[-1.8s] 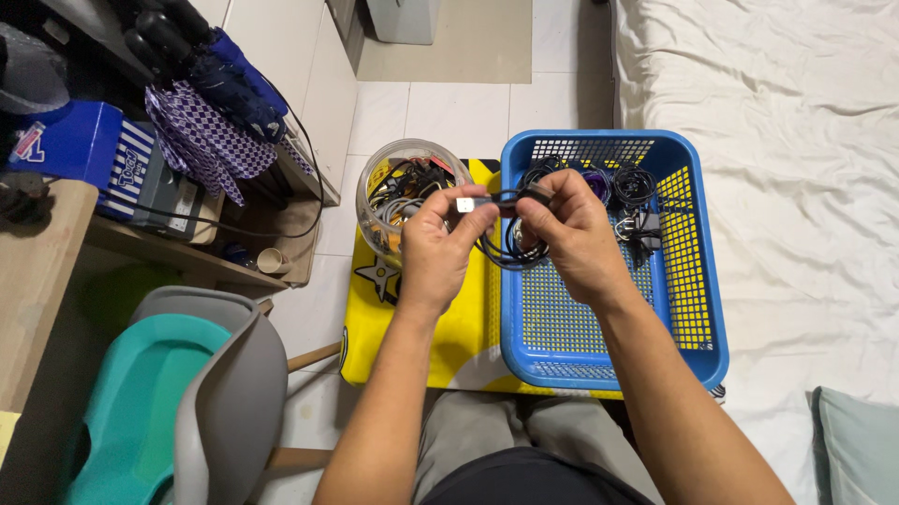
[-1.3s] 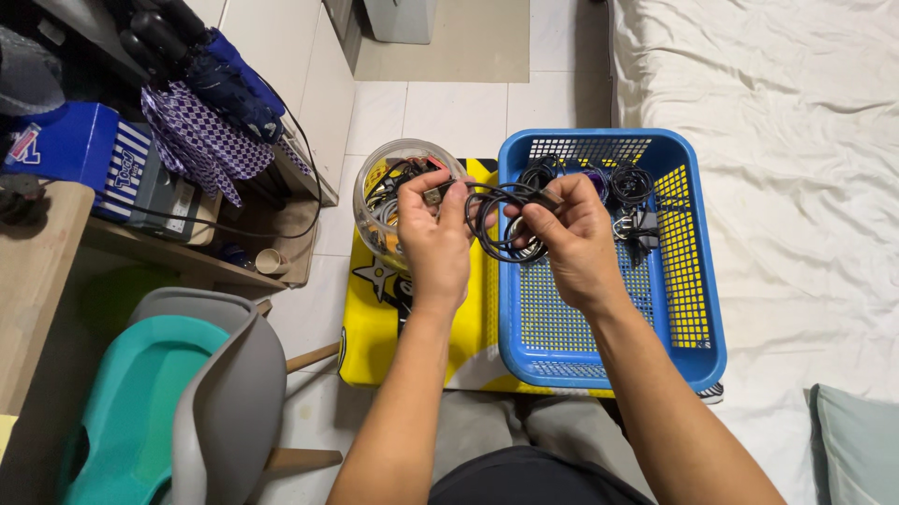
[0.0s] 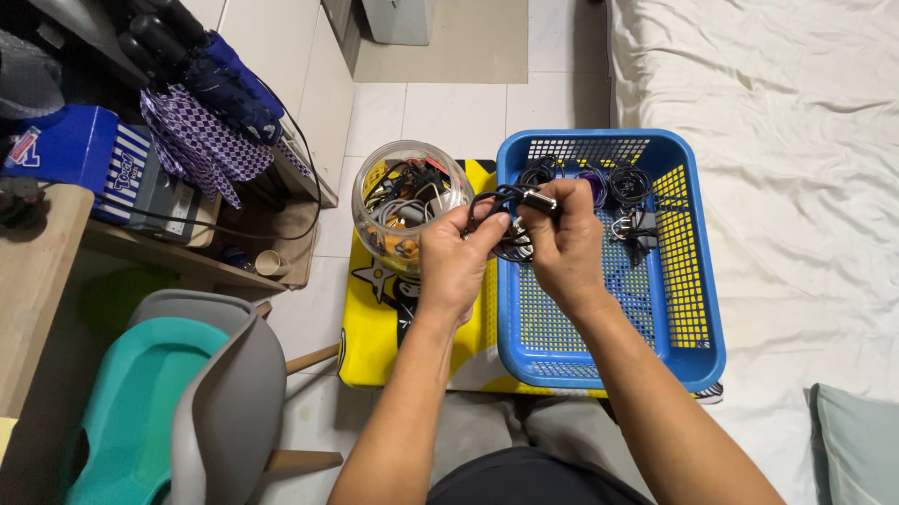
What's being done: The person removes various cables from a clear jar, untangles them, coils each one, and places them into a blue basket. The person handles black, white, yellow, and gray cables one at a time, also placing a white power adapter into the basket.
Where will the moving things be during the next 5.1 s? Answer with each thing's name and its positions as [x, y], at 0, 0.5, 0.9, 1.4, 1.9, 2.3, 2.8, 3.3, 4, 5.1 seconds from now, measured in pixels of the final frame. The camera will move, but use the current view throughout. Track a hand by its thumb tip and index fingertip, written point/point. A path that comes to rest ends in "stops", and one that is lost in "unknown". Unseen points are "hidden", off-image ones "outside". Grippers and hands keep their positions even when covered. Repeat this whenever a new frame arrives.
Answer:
black USB cable: [507, 220] [503, 222] [513, 214] [512, 226] [525, 234] [513, 222] [510, 222] [515, 216] [522, 216] [528, 223]
left hand: [505, 218]/[506, 204] [495, 216]/[493, 202] [497, 217]/[506, 209] [501, 236]/[506, 205] [516, 270]/[511, 211] [503, 226]/[500, 183] [514, 226]/[504, 185] [514, 223]/[503, 184] [487, 201]/[494, 199] [470, 201]/[459, 189]
right hand: [525, 204]/[543, 199] [520, 211]/[533, 202] [528, 205]/[532, 188] [533, 194]/[533, 178] [557, 165]/[557, 157] [536, 181]/[557, 128] [539, 209]/[545, 158] [540, 197]/[526, 184] [527, 214]/[522, 186] [538, 210]/[527, 186]

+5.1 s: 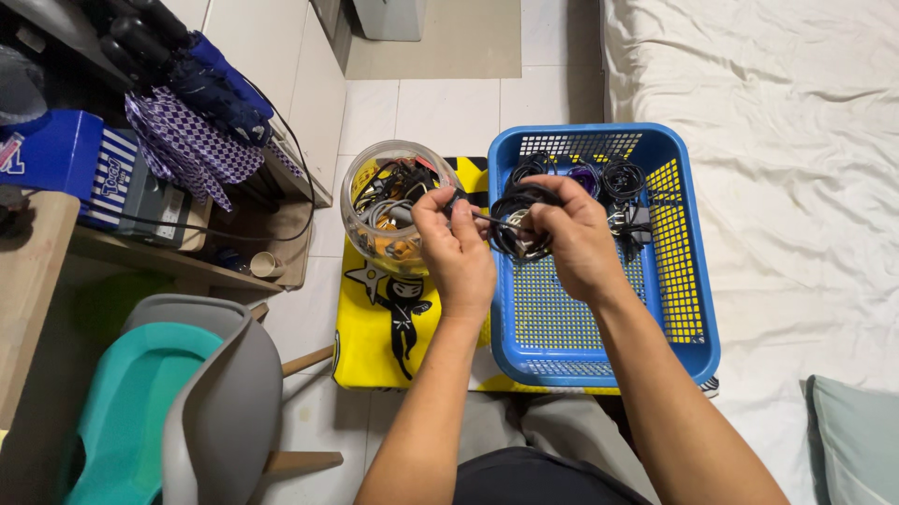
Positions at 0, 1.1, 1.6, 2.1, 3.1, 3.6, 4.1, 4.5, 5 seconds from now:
black USB cable: [523, 222] [538, 204] [539, 207] [538, 210] [519, 206] [526, 207] [564, 186] [559, 199] [551, 196]
left hand: [464, 200]/[452, 188] [505, 211]/[492, 187] [511, 207]/[501, 187] [510, 204]/[515, 181] [510, 204]/[494, 173] [509, 203]/[501, 178] [540, 181]/[538, 158] [539, 191]/[534, 159] [524, 190]/[520, 170]
right hand: [533, 208]/[522, 184] [543, 187]/[547, 163] [540, 192]/[546, 166] [538, 193]/[538, 172] [545, 197]/[541, 168] [554, 199]/[552, 189] [606, 180]/[608, 162] [597, 191]/[596, 175] [589, 196]/[587, 182]

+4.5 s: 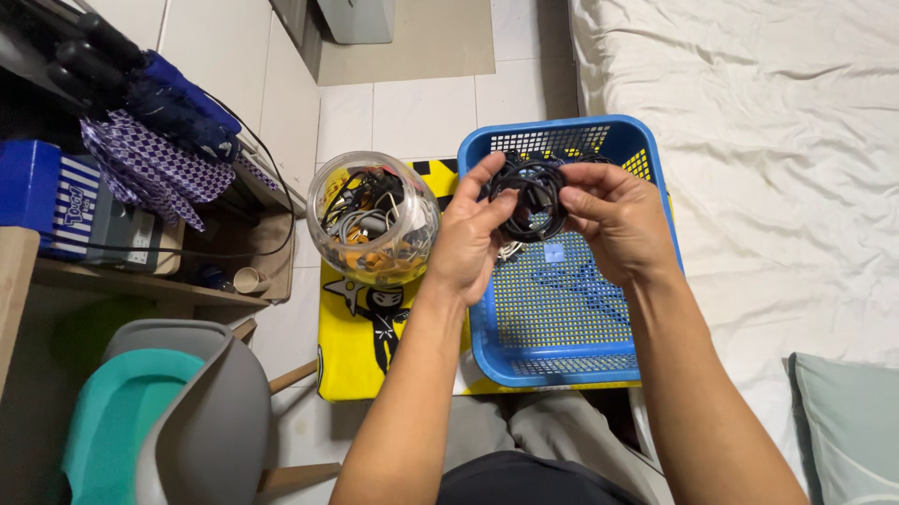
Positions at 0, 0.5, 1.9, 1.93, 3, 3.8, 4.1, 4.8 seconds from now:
black USB cable: [530, 201] [524, 196] [606, 153] [605, 153] [590, 164] [595, 164] [606, 173] [606, 173]
left hand: [508, 193]/[503, 160] [497, 191]/[492, 170] [582, 159]/[585, 134] [582, 159]/[584, 135] [581, 173]/[580, 149] [586, 179]/[583, 148] [591, 168]/[579, 129] [409, 178]/[403, 179]
right hand: [567, 189]/[566, 173] [562, 194]/[559, 180] [625, 168]/[629, 148] [623, 169]/[627, 149] [594, 188]/[607, 162] [605, 186]/[621, 162] [608, 160]/[628, 143] [418, 176]/[421, 152]

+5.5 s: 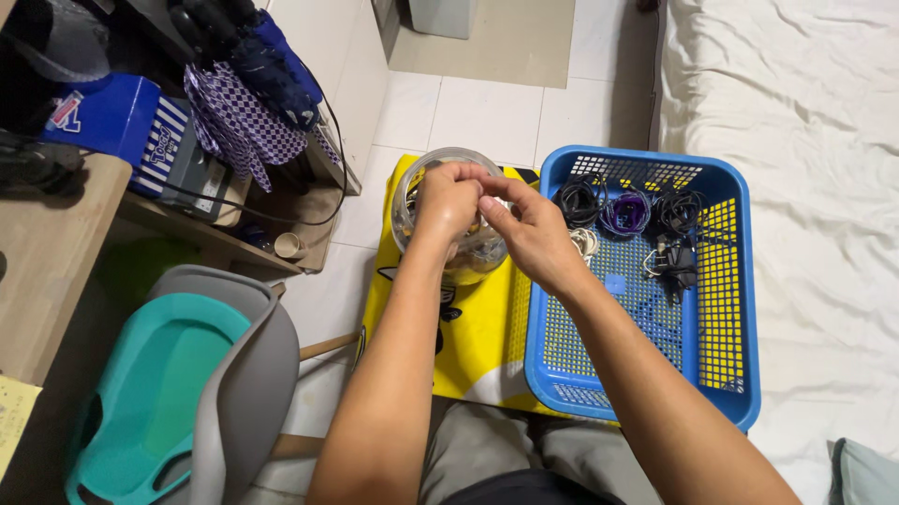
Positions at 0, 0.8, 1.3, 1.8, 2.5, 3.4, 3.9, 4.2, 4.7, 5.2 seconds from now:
off-white cable: hidden [476, 167] [512, 153] [527, 125] [510, 121] [502, 210] [557, 207] [558, 219] [552, 211] [575, 210]
left hand: [475, 188]/[484, 175] [456, 106]/[460, 80] [450, 161]/[420, 120] [507, 202]/[507, 170] [458, 107]/[468, 96] [433, 124]/[449, 103] [519, 160]/[473, 128] [563, 162]/[574, 172] [545, 153]/[541, 190] [533, 188]/[531, 218]
right hand: [483, 202]/[479, 184] [477, 203]/[464, 211] [505, 174]/[484, 185] [535, 145]/[501, 137] [564, 145]/[540, 179] [537, 178]/[509, 197] [553, 182]/[533, 224] [533, 217]/[533, 254] [577, 216]/[562, 247] [608, 207]/[583, 187]

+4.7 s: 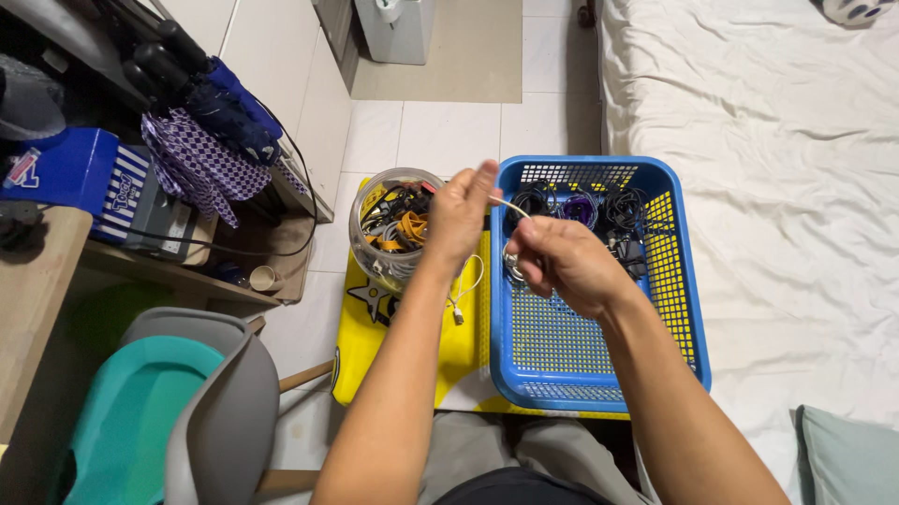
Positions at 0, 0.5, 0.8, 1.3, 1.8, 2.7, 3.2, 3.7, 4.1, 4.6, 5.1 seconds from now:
off-white cable: [503, 217] [524, 215] [526, 217] [502, 245] [504, 244] [511, 232] [502, 245] [518, 225] [521, 222] [500, 254] [499, 246]
left hand: [490, 165]/[494, 199] [487, 198]/[490, 226] [520, 243]/[518, 255] [515, 251]/[511, 250] [500, 213]/[500, 210] [514, 254]/[505, 251] [499, 235]/[500, 223] [501, 233]/[504, 228] [518, 256]/[516, 258] [502, 234]/[491, 231] [496, 219]/[499, 217]
right hand: [524, 220]/[514, 250] [546, 209]/[525, 192] [538, 170]/[527, 151] [503, 243]/[484, 229] [523, 247]/[495, 253] [512, 214]/[496, 210] [515, 240]/[494, 254] [562, 200]/[532, 207] [528, 184]/[514, 178] [502, 229]/[486, 235] [510, 236]/[503, 253]

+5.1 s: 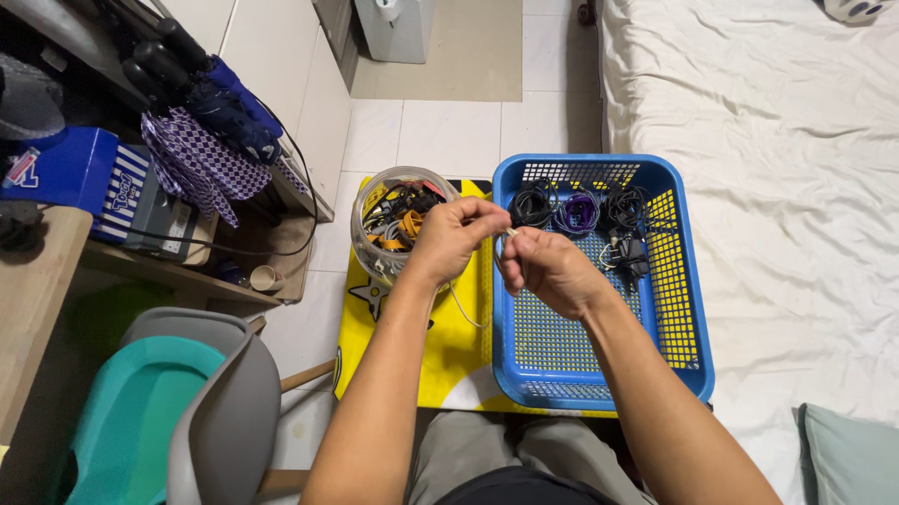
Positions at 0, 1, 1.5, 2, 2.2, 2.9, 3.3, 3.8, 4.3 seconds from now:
off-white cable: [506, 245] [529, 218] [522, 250] [514, 244] [520, 233] [522, 227] [520, 241] [519, 241] [512, 239]
left hand: [502, 219]/[505, 217] [531, 256]/[515, 254] [509, 239]/[506, 237] [502, 220]/[515, 208] [505, 231]/[515, 213] [510, 258]/[513, 258] [494, 228]/[505, 217] [521, 244]/[529, 213] [517, 227]/[519, 221]
right hand: [517, 236]/[510, 253] [534, 191]/[516, 193] [525, 217]/[507, 240] [538, 221]/[523, 247] [556, 201]/[532, 223] [521, 218]/[503, 215] [513, 240]/[501, 248] [545, 220]/[536, 246] [530, 221]/[522, 239]

